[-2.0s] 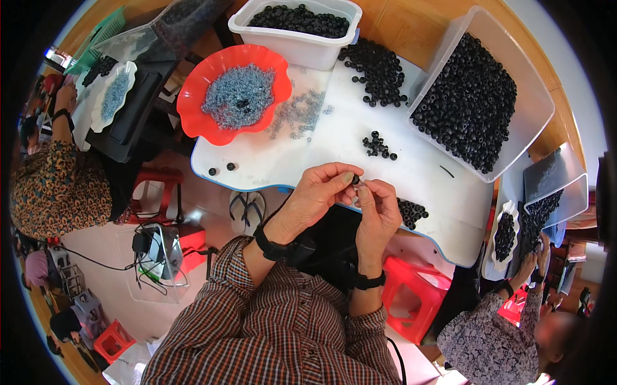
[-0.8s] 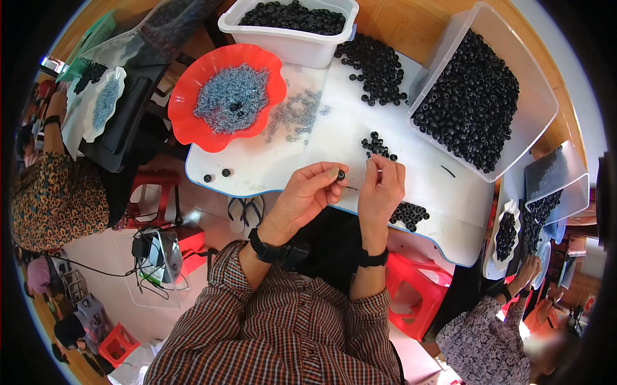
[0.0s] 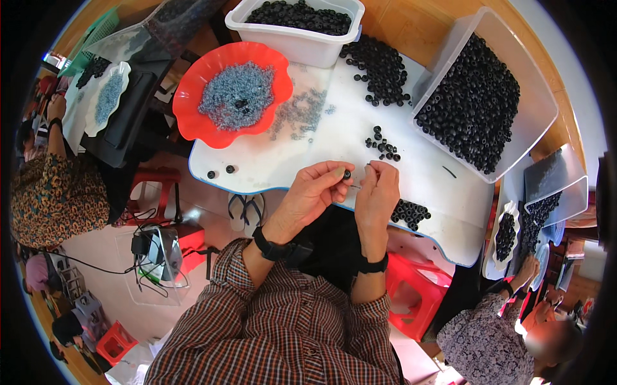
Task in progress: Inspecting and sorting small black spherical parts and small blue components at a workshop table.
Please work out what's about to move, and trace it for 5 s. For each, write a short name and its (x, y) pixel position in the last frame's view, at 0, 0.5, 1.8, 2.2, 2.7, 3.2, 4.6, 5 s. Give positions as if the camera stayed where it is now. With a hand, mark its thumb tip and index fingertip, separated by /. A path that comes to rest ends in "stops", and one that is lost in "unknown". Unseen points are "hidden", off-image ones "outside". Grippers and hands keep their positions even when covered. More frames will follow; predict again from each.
black spherical shell: (346, 174) (350, 177) (352, 178) (353, 181) (352, 189) (347, 190) (341, 182) (359, 190)
small black plunger insert: (368, 166) (361, 173) (358, 179) (358, 182) (356, 191) (351, 192) hidden hidden
left hand: (338, 169)/(351, 167) (342, 173)/(356, 168) (343, 175)/(357, 170) (344, 178)/(356, 171) (345, 186)/(353, 181) (344, 183)/(352, 181) (334, 175)/(348, 174) (350, 181)/(365, 179)
right hand: (373, 169)/(375, 165) (364, 177)/(366, 168) (358, 183)/(360, 176) (357, 186)/(360, 181) (357, 194)/(361, 189) (355, 195)/(358, 189) (357, 192)/(360, 182) (330, 199)/(356, 168)

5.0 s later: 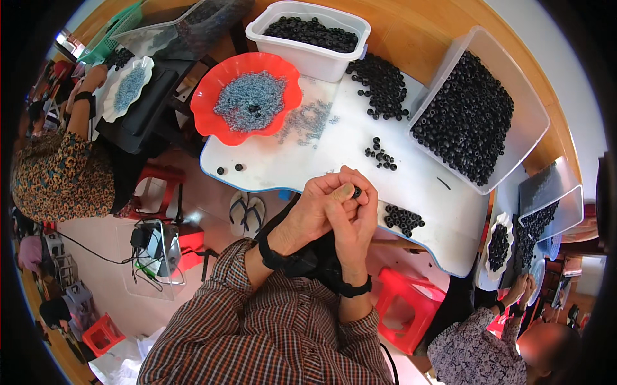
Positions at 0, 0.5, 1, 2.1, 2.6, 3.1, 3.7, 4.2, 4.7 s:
black spherical shell: (356, 193) (358, 196) hidden (345, 225) (353, 230) (355, 246) hidden hidden hidden
left hand: (348, 183)/(362, 183) (350, 192)/(365, 191) (345, 196)/(357, 192) (339, 216)/(349, 202) (334, 252)/(355, 210) (343, 267)/(366, 233) (340, 213)/(350, 205) (337, 89)/(343, 96) (315, 84)/(320, 86)
right hand: (329, 199)/(354, 173) (351, 200)/(354, 180) (360, 202)/(364, 185) (343, 231)/(354, 209) (342, 238)/(357, 219) (346, 247)/(359, 240) (336, 225)/(346, 209) (361, 194)/(364, 186) (362, 192)/(364, 185)

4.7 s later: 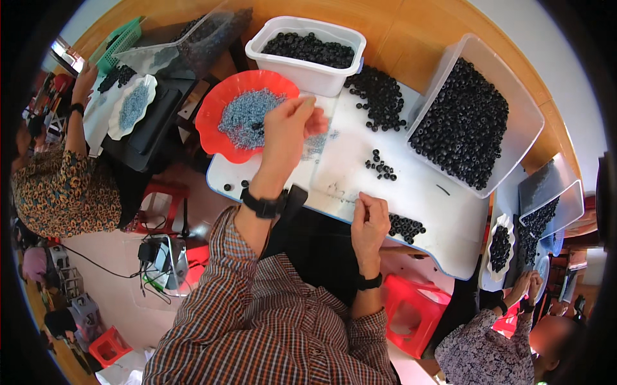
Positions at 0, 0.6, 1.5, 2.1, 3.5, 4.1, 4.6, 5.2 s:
small blue spring: hidden hidden hidden (337, 187) hidden hidden (371, 199) (358, 198)
left hand: (312, 102)/(317, 103) (316, 167)/(318, 159) (312, 168)/(314, 163) (332, 183)/(337, 187) (385, 185)/(385, 174) (380, 184)/(378, 176) (354, 179)/(362, 180) (350, 191)/(358, 190)
right hand: (362, 202)/(363, 196) (360, 203)/(361, 197) (360, 204)/(361, 198) (355, 206)/(358, 198) (379, 205)/(381, 203) (377, 206)/(379, 203) (373, 204)/(375, 202) (359, 203)/(363, 201)

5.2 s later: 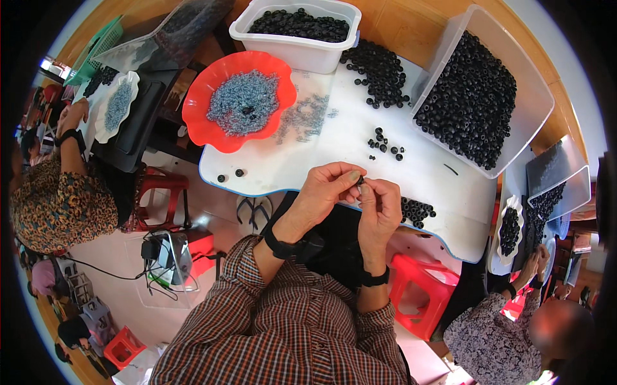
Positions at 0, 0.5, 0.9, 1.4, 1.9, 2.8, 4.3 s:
black spherical shell: (359, 180) (349, 183) (346, 176) (347, 175) (354, 178) (356, 180) (352, 186)
small black plunger insert: (372, 157) (372, 157) (373, 162) (374, 168) (371, 178) (361, 182) (355, 187)
left hand: (354, 173)/(363, 172) (346, 178)/(356, 178) (341, 168)/(353, 169) (340, 166)/(352, 168) (346, 169)/(359, 171) (348, 171)/(360, 170) (343, 182)/(351, 173)
right hand: (365, 186)/(369, 184) (357, 185)/(359, 185) (374, 163)/(374, 152) (376, 172)/(376, 162) (374, 181)/(373, 172) (362, 186)/(365, 177) (354, 190)/(357, 182)

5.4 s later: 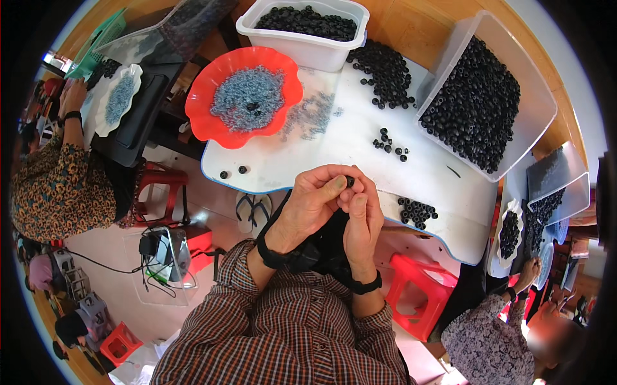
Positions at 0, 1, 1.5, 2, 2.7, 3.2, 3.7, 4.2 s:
left hand: (341, 178)/(356, 173) (327, 24)/(332, 32) (313, 124)/(316, 128) (305, 150)/(306, 139) (310, 151)/(305, 147) (309, 153)/(307, 148) (304, 159)/(305, 152) (310, 164)/(312, 155)
right hand: (359, 194)/(355, 171) (368, 177)/(371, 171) (369, 175)/(371, 169) unknown

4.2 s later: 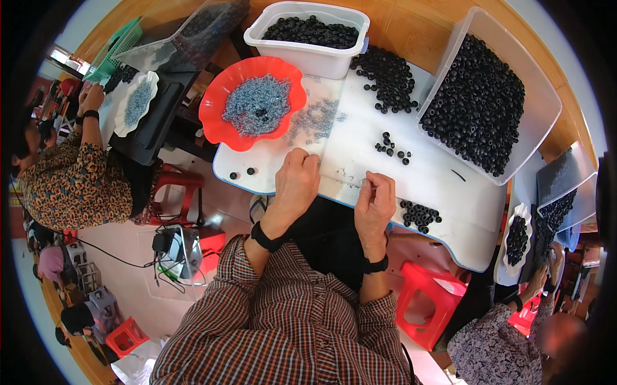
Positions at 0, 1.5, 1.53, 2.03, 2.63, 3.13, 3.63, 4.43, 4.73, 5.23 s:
black spherical shell: (400, 154) (400, 154) (400, 154) (400, 154) (400, 154) (394, 158) (386, 162) (368, 176) stops
small blue spring: hidden (361, 183) (361, 183) (365, 184) (387, 182) hidden hidden (383, 184) stops
left hand: (315, 167)/(317, 158) (355, 182)/(359, 188) (356, 182)/(360, 188) (358, 177)/(360, 191) (384, 158)/(387, 153) (396, 163)/(398, 154) (379, 157)/(390, 157) (360, 174)/(369, 166) (358, 175)/(368, 167) (358, 180)/(369, 168)
right hand: (369, 183)/(370, 175) (363, 188)/(364, 183) (364, 188)/(365, 183) (364, 190)/(368, 185) (385, 187)/(389, 184) (385, 187)/(389, 186) (385, 188)/(389, 186) (382, 192)/(386, 184) stops

